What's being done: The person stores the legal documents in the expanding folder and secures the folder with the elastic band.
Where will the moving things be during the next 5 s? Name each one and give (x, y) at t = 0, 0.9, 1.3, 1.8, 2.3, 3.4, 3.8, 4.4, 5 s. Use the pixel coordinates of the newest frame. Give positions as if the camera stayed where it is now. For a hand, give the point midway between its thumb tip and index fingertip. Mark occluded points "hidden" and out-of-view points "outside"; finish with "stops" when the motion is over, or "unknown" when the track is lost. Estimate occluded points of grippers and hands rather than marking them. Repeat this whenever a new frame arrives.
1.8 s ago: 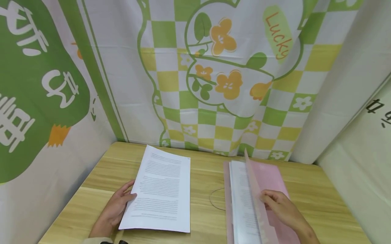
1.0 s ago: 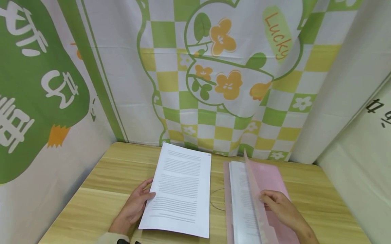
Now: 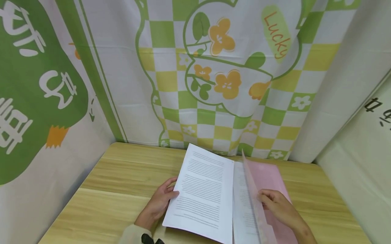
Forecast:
white printed documents: (203, 193) (216, 194) (221, 194) (225, 195) (229, 196) (234, 198) stops
left hand: (182, 184) (197, 183) (201, 184) (205, 186) (211, 187) (219, 191) (223, 192) (229, 193) (232, 194)
right hand: (262, 197) (260, 197) (258, 196) (255, 197) (252, 197) (251, 197) (250, 197) (248, 195) (247, 195)

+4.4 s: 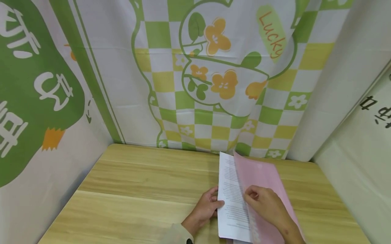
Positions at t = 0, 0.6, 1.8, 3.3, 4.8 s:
white printed documents: (235, 198) (234, 199) (232, 201) (226, 197) hidden
pink expanding folder: (263, 201) (263, 202) (258, 203) (255, 202) (255, 203)
left hand: (227, 193) (230, 194) (238, 198) (232, 199) (205, 196)
right hand: (246, 194) (245, 195) (237, 194) (237, 195) (249, 198)

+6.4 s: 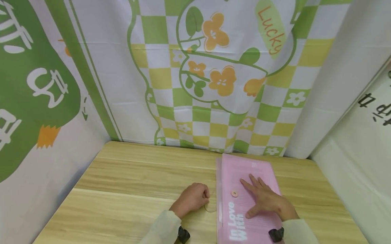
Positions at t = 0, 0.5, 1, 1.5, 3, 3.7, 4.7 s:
thin elastic band loop: (209, 201) (210, 201) (210, 200) (211, 199) (212, 199) (215, 194) (223, 195)
left hand: (210, 199) (206, 200) (206, 200) (205, 199) (210, 194) (218, 189) (228, 193)

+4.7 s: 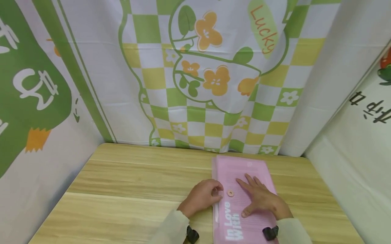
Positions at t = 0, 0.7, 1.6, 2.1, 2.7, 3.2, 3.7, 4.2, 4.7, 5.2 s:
thin elastic band loop: (218, 195) (221, 194) (224, 194) (226, 194) (228, 193) stops
left hand: (224, 193) (224, 191) (227, 194) (228, 193) (232, 193) stops

